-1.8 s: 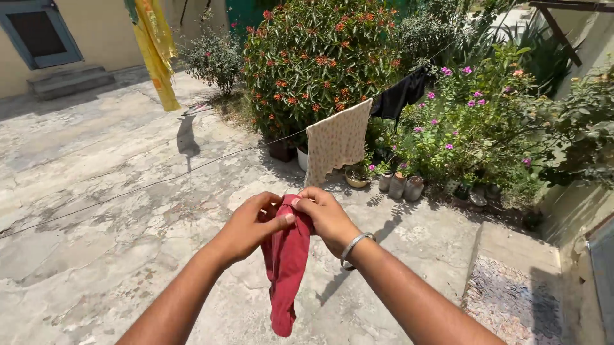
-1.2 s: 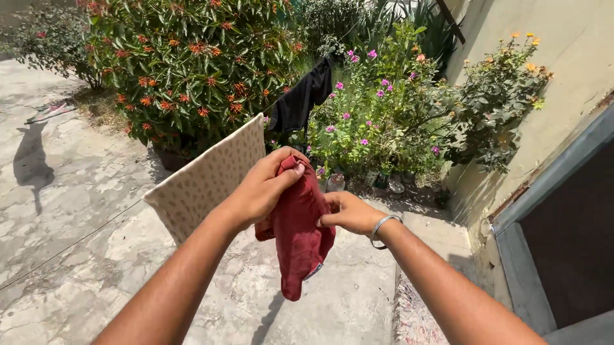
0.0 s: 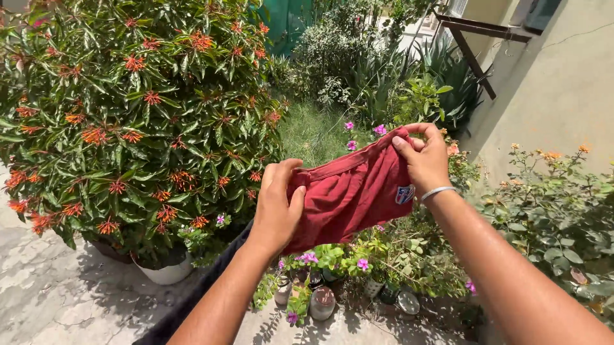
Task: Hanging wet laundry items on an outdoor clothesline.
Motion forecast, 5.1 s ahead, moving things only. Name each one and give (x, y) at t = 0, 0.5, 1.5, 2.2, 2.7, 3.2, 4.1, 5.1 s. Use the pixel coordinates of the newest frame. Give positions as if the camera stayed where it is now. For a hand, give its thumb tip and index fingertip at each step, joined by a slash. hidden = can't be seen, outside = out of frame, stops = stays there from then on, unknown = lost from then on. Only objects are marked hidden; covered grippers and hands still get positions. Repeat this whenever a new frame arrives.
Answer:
red underwear: (350, 196) (331, 149) (305, 166) (307, 177) (311, 191) (303, 186) (317, 167) hidden
left hand: (299, 188)/(296, 166) (289, 146)/(282, 141) (283, 185)/(283, 179) (294, 194)/(285, 197) (303, 214)/(292, 215) (291, 204)/(287, 197) (329, 228)/(315, 224) unknown
right hand: (396, 137)/(404, 129) (340, 92)/(345, 83) (329, 135)/(325, 131) (332, 145)/(335, 144) (334, 158)/(337, 157) (331, 163)/(331, 159) (349, 161)/(359, 155) unknown

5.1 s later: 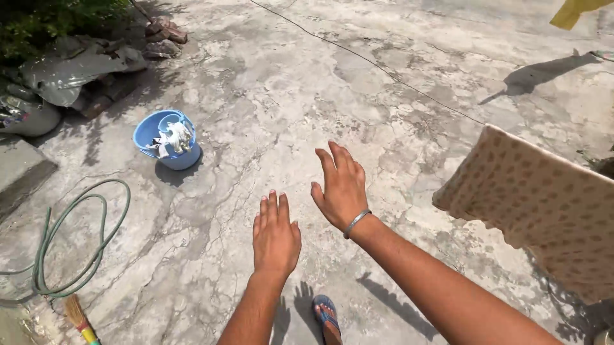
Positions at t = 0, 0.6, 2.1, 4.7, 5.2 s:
left hand: (294, 223)/(280, 195) (135, 145)/(106, 118) (99, 90)/(93, 72) (92, 96)/(95, 80) (95, 97)/(98, 82)
right hand: (315, 185)/(319, 150) (154, 111)/(150, 77) (133, 93)/(141, 78) unknown

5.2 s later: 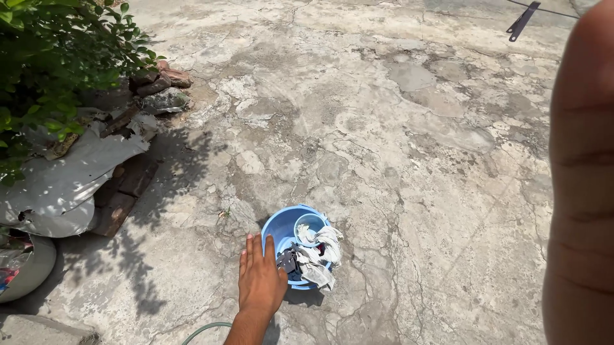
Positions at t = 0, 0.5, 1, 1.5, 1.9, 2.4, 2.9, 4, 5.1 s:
white unicorn-print T-shirt: (326, 241) (326, 241) (326, 241) (326, 241) (322, 246) (322, 242) (313, 196) (333, 178) (366, 181)
left hand: (278, 270)/(265, 236) (285, 269)/(273, 236) (310, 263)/(305, 236) (315, 263)/(311, 240) (319, 262)/(314, 251) (314, 228)/(316, 226) (267, 204)/(263, 202) (338, 162)/(337, 129) (312, 119)/(322, 110)

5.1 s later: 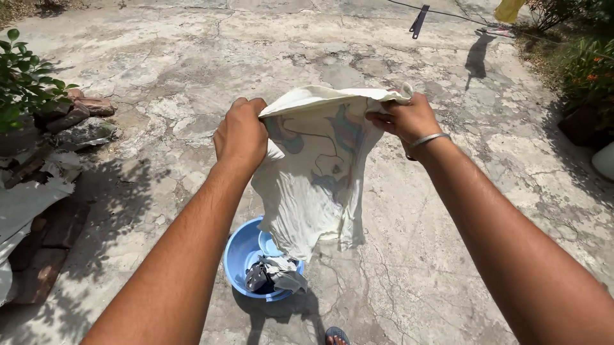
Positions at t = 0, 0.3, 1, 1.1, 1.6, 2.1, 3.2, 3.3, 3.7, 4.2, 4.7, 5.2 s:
white unicorn-print T-shirt: (315, 168) (367, 157) (464, 172) (468, 174) (533, 177) outside outside outside outside outside outside outside
left hand: (257, 121)/(265, 112) (307, 163)/(322, 158) (397, 151)/(401, 152) (409, 130)/(423, 127) (522, 70)/(533, 27) (580, 162)/(579, 129) outside outside outside unknown
right hand: (385, 102)/(377, 101) (421, 154)/(419, 154) (531, 198)/(519, 185) (555, 176)/(541, 164) outside outside outside outside outside outside outside outside

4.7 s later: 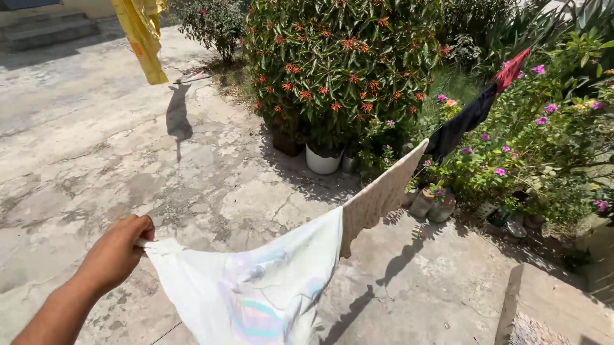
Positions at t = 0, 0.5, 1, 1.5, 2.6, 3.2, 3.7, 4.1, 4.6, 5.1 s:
white unicorn-print T-shirt: (264, 287) (253, 241) (306, 287) (314, 302) (249, 208) (172, 267) (153, 278) (143, 243) (154, 256) (142, 270)
left hand: (141, 244)/(146, 235) (86, 277)/(92, 259) (227, 328)/(208, 323) outside (171, 233)/(160, 210) (111, 217)/(95, 189) (41, 237)/(44, 231) (16, 246)/(33, 235) outside/(2, 221) outside
right hand: (322, 328)/(318, 304) (320, 231)/(332, 212) (351, 224)/(369, 224) (346, 209)/(344, 217) (247, 118)/(275, 47) (217, 178)/(204, 170) (201, 172)/(204, 165) (193, 128)/(186, 140) (236, 130)/(236, 126) (256, 126)/(255, 134)

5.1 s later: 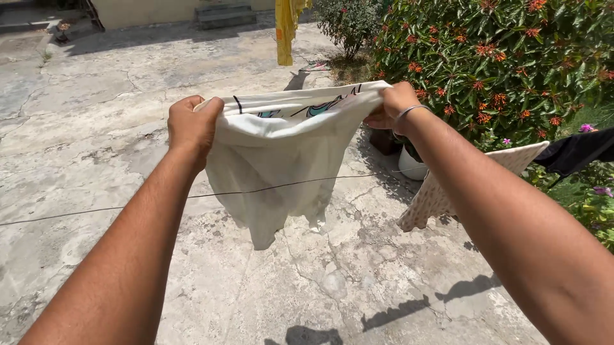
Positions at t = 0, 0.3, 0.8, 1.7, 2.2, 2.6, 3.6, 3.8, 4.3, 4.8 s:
white unicorn-print T-shirt: (278, 163) (289, 167) (311, 148) (292, 139) (291, 179) (294, 165) (340, 255) (334, 282) (336, 261) (310, 230)
left hand: (201, 105)/(205, 115) (206, 110)/(205, 122) (192, 149)/(199, 149) (188, 110)/(192, 108) (178, 142)/(195, 137) (196, 119)/(205, 120) (194, 303)/(204, 305) (240, 310)/(221, 299) (275, 260)/(260, 252) (249, 252)/(246, 252)
right hand: (376, 92)/(373, 99) (373, 81)/(370, 87) (398, 73)/(397, 81) (423, 43)/(423, 40) (395, 106)/(390, 108) (406, 85)/(401, 88) (530, 225)/(515, 213) (495, 286)/(484, 284) (423, 315)/(414, 312) (388, 218)/(395, 208)

